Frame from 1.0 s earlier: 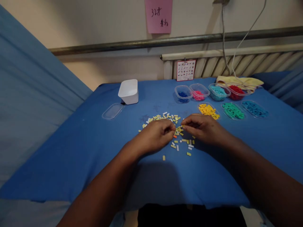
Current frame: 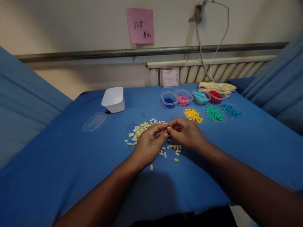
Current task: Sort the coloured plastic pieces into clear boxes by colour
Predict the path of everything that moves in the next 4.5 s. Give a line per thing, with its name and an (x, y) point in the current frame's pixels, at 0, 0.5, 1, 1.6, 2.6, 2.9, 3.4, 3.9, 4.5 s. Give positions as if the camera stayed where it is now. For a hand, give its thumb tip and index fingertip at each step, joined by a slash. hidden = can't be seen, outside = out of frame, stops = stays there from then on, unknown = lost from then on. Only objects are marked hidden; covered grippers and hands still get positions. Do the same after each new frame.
pile of pale yellow and white pieces: (151, 133) (151, 133) (151, 133) (160, 137) (151, 130) (152, 131) (155, 131) (153, 138) (128, 147)
clear tray of bright yellow pieces: (193, 115) (193, 115) (193, 115) (193, 115) (193, 115) (193, 115) (194, 113) (201, 117) (201, 117)
left hand: (169, 134)/(171, 128) (154, 125)/(157, 121) unknown
right hand: (169, 130)/(168, 128) (197, 111)/(194, 108) (196, 114)/(192, 113) (188, 123)/(186, 124) (207, 113)/(212, 108) (207, 112)/(213, 106) (189, 116)/(196, 109) (162, 133)/(163, 120) (129, 151)/(131, 134)

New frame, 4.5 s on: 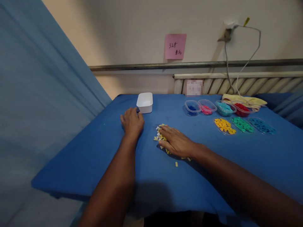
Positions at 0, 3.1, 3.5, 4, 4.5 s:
pile of pale yellow and white pieces: (163, 137) (183, 150) (170, 137) (169, 134) (171, 136)
left hand: (140, 113)/(138, 109) (194, 159)/(186, 139) (186, 146)/(175, 130) (179, 127)/(171, 121) (185, 157)/(180, 141)

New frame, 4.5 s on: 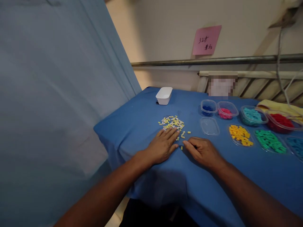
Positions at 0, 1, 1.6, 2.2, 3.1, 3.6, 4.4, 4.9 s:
left hand: (178, 145)/(180, 133) (160, 99)/(166, 106) (161, 100)/(165, 109) (163, 101)/(166, 110) (164, 102)/(166, 110) (165, 103)/(167, 111) stops
right hand: (184, 143)/(192, 153) (186, 139)/(185, 137) (187, 133)/(183, 131) (186, 131)/(185, 130) (183, 128)/(180, 128) (184, 132)/(181, 129) (206, 129)/(206, 124) (205, 130)/(206, 127)

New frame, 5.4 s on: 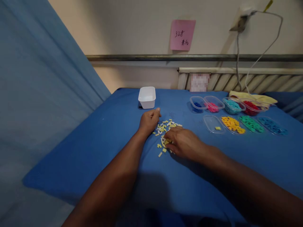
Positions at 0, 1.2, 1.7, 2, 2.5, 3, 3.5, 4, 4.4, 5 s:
left hand: (160, 109)/(161, 118) (163, 111)/(163, 119) (174, 141)/(178, 146) (168, 137)/(172, 139) (172, 143)/(177, 144) (171, 143)/(175, 144) (172, 146)/(176, 143) (171, 147)/(174, 146) (173, 143)/(174, 143) (177, 133)/(178, 132)
right hand: (167, 145)/(166, 142) (194, 125)/(191, 123) (201, 129)/(196, 127) (187, 142)/(182, 142) (190, 140)/(184, 139) (184, 142)/(180, 142) (183, 145)/(181, 145) (181, 143)/(183, 146) (182, 143)/(183, 145) (216, 122)/(216, 122)

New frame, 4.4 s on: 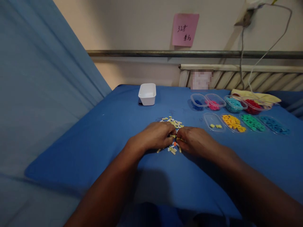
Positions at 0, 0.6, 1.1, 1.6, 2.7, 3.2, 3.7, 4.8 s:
left hand: (171, 140)/(173, 140) (176, 129)/(177, 129) (188, 124)/(184, 123) (186, 125)/(184, 124) (186, 148)/(187, 147) (186, 149)/(184, 151) (187, 130)/(186, 130) (172, 131)/(178, 133)
right hand: (180, 140)/(181, 142) (216, 120)/(216, 121) (191, 127)/(186, 121) (186, 127)/(184, 127) (220, 120)/(214, 118) (203, 121)/(198, 120) (187, 126)/(186, 126) (187, 137)/(182, 138)

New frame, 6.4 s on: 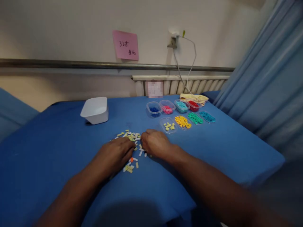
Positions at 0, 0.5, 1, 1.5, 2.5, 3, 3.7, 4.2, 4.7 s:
left hand: (134, 149)/(135, 151) (137, 142)/(139, 140) (138, 142)/(137, 139) (139, 143)/(137, 139) (124, 140)/(124, 140) (119, 149)/(127, 148) (119, 155)/(130, 153) (116, 160)/(130, 153) (120, 157)/(130, 154)
right hand: (144, 141)/(144, 141) (142, 144)/(141, 143) (139, 143)/(137, 144) (138, 144)/(134, 143) (166, 123)/(161, 120) (167, 125)/(164, 123) (149, 145)/(147, 147) stops

